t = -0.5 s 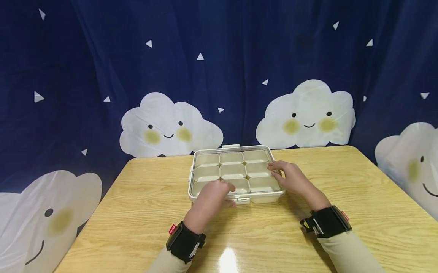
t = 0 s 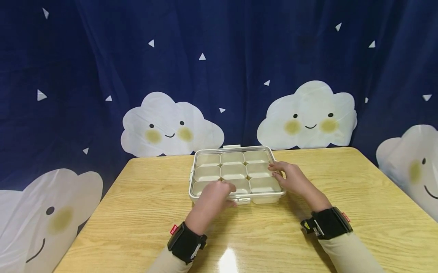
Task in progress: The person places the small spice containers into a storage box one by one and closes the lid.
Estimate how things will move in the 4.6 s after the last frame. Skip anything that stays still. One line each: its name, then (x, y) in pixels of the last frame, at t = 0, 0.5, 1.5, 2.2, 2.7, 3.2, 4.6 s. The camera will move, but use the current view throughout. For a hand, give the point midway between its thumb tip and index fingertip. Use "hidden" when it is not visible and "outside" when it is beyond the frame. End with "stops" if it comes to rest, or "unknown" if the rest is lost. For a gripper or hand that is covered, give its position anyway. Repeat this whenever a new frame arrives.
right hand: (273, 171) (273, 171) (273, 172) (273, 172) (273, 172) (273, 173) (230, 155)

